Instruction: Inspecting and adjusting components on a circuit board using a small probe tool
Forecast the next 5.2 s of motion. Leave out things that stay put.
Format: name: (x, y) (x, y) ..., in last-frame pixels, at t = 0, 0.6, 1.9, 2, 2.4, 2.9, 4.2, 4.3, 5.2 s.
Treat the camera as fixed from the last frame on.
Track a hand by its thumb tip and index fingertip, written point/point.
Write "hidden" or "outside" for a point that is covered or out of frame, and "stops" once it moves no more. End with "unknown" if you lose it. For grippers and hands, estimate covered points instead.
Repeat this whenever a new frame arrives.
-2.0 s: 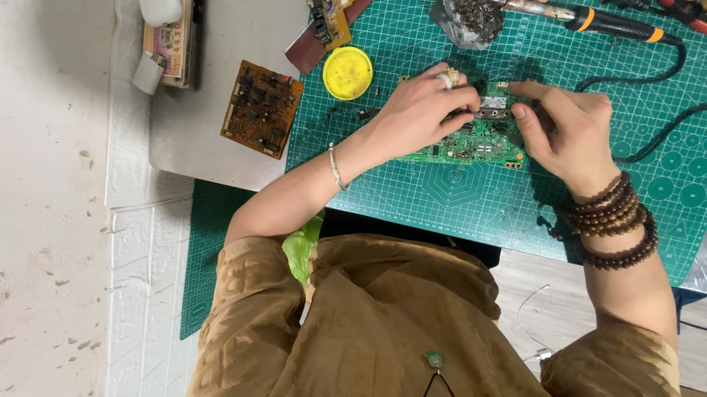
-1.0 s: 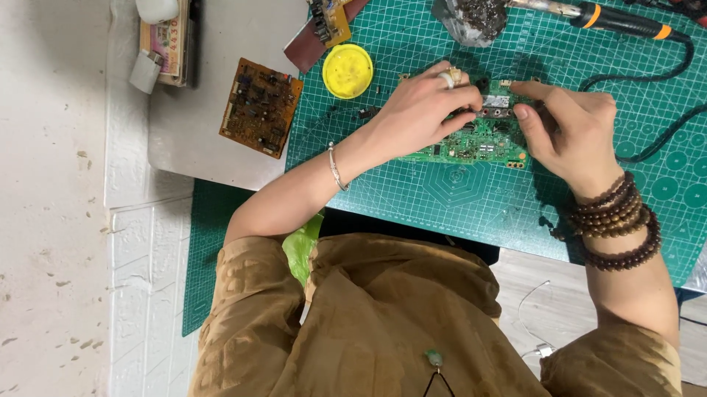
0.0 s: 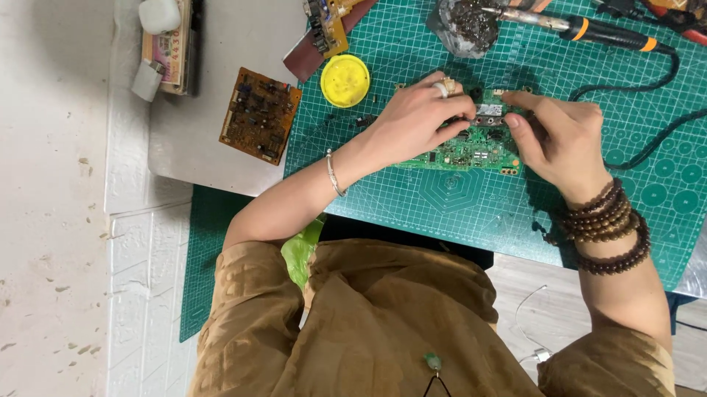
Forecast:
black tweezers: hidden hidden (523, 112) (522, 112) (523, 110) (501, 114) (514, 111) (511, 111) (488, 110)
right hand: (510, 115)/(505, 99) (511, 112)/(507, 98) (537, 109)/(526, 107) (532, 106)/(524, 102) (535, 102)/(529, 98) (506, 109)/(508, 107) (521, 107)/(514, 100) (516, 107)/(509, 102) (476, 122)/(484, 96)

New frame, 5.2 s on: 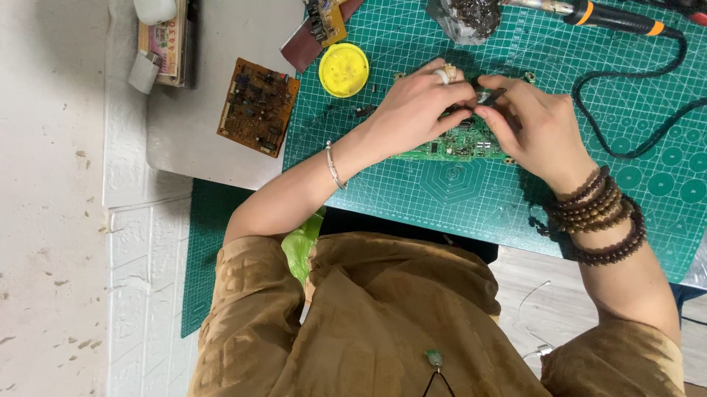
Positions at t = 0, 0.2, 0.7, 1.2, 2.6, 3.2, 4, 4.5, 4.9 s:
right hand: (478, 111)/(486, 84) (479, 112)/(498, 110) (482, 111)/(495, 107) (480, 113)/(487, 97) (484, 113)/(494, 106) (484, 113)/(495, 108) (483, 113)/(493, 104) (485, 111)/(503, 115) (485, 111)/(502, 113)

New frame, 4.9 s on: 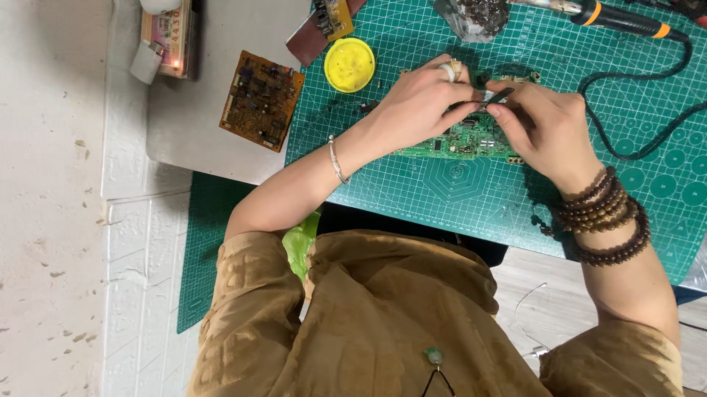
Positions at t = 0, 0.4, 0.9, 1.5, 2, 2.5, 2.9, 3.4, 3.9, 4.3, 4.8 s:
black tweezers: (497, 97) (497, 96) (497, 96) (498, 96) (500, 93) (500, 94) (498, 97) (496, 95) (496, 101) (526, 95) (530, 102)
left hand: (476, 107)/(468, 103) (475, 108)/(463, 105) (476, 107)/(464, 103) (479, 107)/(472, 100) (478, 106)/(472, 101) (481, 98)/(477, 90) (479, 96)/(471, 94) (476, 95)/(470, 93) (472, 113)/(475, 104) (477, 120)/(483, 103) (481, 122)/(490, 104)
right hand: (491, 109)/(508, 112) (492, 107)/(504, 110) (492, 105)/(498, 101) (498, 104)/(504, 100) (502, 99)/(501, 88) (505, 99)/(502, 87) (502, 104)/(499, 88) (499, 104)/(496, 89) (507, 100)/(504, 103) (529, 92)/(535, 108) (533, 98)/(534, 117)

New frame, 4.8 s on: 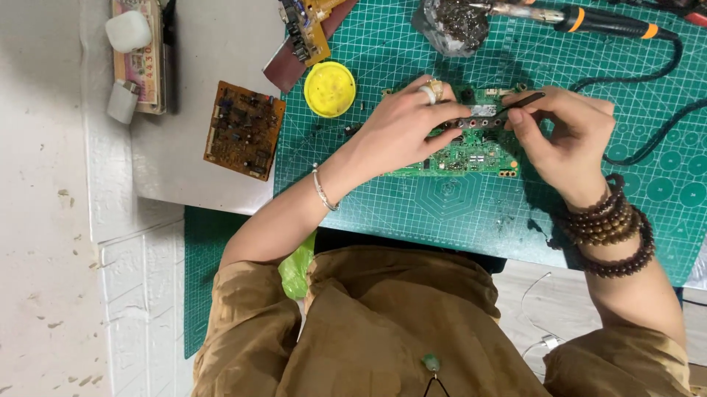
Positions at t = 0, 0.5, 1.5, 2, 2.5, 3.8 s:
black tweezers: (508, 108) (525, 111) (478, 124) (482, 121) (507, 115) (500, 121)
left hand: (460, 130)/(468, 110) (459, 129)/(462, 115) (459, 129)/(457, 120) stops
right hand: (511, 105)/(513, 123) (513, 112)/(511, 112) (485, 130)/(487, 122) (483, 129)/(483, 118) (504, 115)/(505, 112) (498, 123)/(497, 120)

